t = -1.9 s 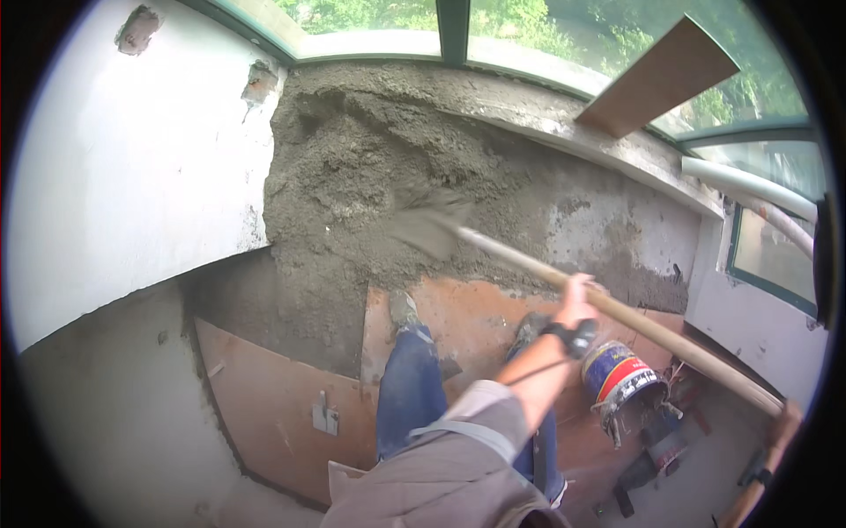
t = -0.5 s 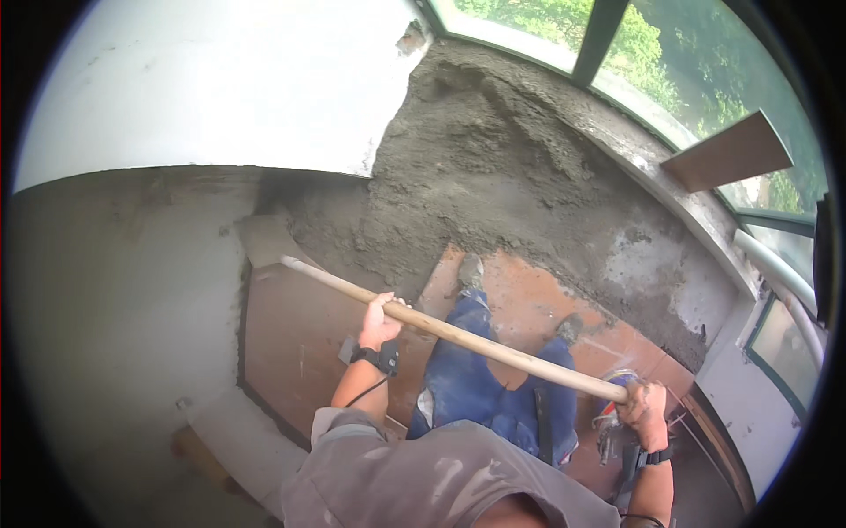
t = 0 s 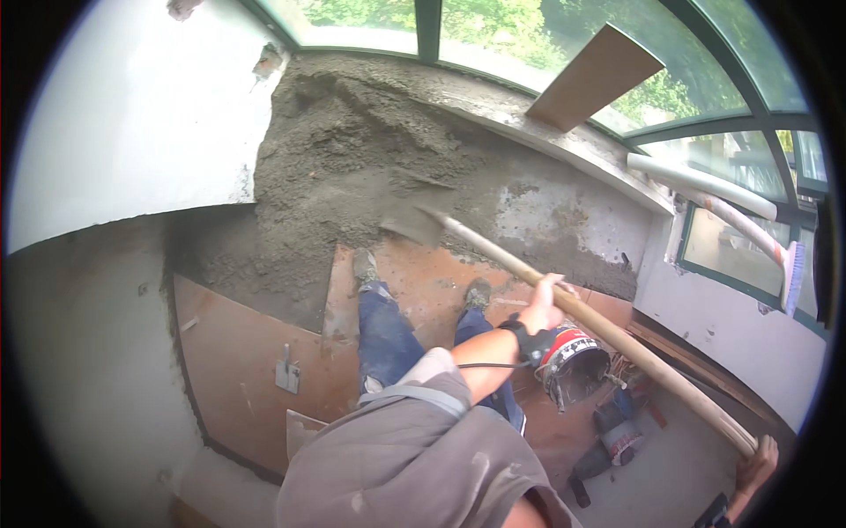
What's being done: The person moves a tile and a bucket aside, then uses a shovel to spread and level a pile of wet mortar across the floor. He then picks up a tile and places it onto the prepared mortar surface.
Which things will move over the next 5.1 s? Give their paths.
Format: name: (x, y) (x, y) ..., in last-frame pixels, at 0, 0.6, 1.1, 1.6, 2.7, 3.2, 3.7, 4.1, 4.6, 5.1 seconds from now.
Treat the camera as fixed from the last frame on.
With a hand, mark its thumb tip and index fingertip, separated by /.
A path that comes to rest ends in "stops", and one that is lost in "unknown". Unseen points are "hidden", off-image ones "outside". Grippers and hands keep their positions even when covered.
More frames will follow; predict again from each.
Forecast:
long wooden-handled shovel: (562, 298) (547, 274) (464, 224) (345, 276) (495, 254) (398, 237) (370, 306) (257, 307) (404, 312) (486, 237)
left hand: (561, 275)/(561, 282) (551, 260)/(551, 265) (456, 203)/(456, 210) (345, 249)/(347, 257) (481, 235)/(484, 242) (406, 222)/(404, 227) (383, 299)/(382, 300) (254, 292)/(254, 299) (400, 289)/(403, 296) (489, 221)/(492, 227)

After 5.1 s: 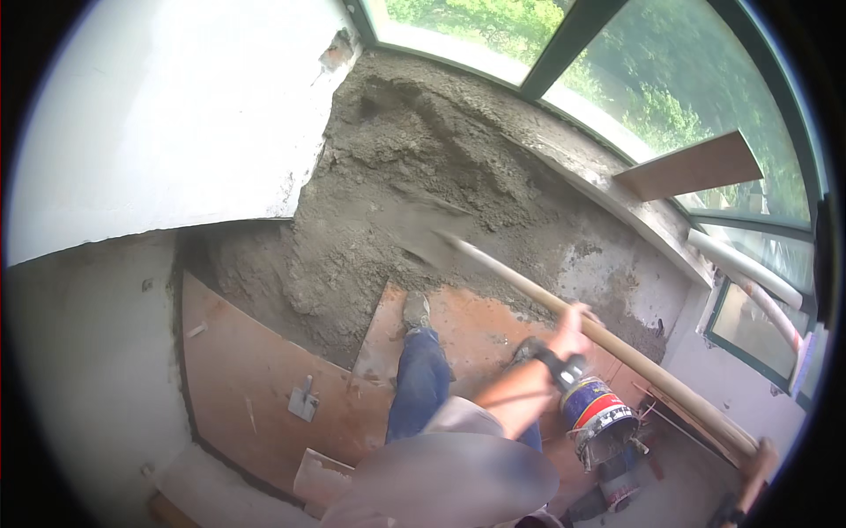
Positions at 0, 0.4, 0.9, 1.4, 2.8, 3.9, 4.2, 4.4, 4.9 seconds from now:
long wooden-handled shovel: (575, 321) (467, 317) (464, 372) (325, 388) (741, 438) (698, 185) (695, 215) stops
left hand: (580, 304)/(582, 311) (467, 297)/(466, 300) (470, 354)/(469, 358) (303, 348)/(301, 351) (710, 350)/(701, 354) (374, 518)/(379, 520) (376, 496)/(378, 496) (393, 483)/(396, 483) (464, 504)/(466, 505)
right hand: (741, 438)/(744, 435) (644, 450)/(650, 448) (663, 457)/(672, 455) (543, 469)/(550, 459) unknown

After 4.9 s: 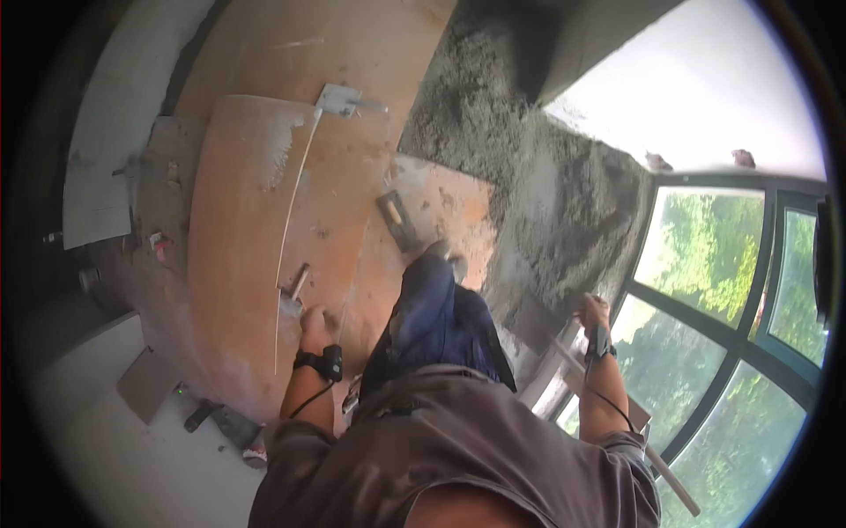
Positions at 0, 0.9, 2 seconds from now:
dark notched trowel: (398, 222) (398, 222) (447, 175)
left hand: (324, 306)/(324, 308) (357, 325)/(359, 329) (387, 343)/(394, 347)
right hand: (587, 297)/(585, 298) (472, 236)/(470, 231) (446, 191)/(443, 187)

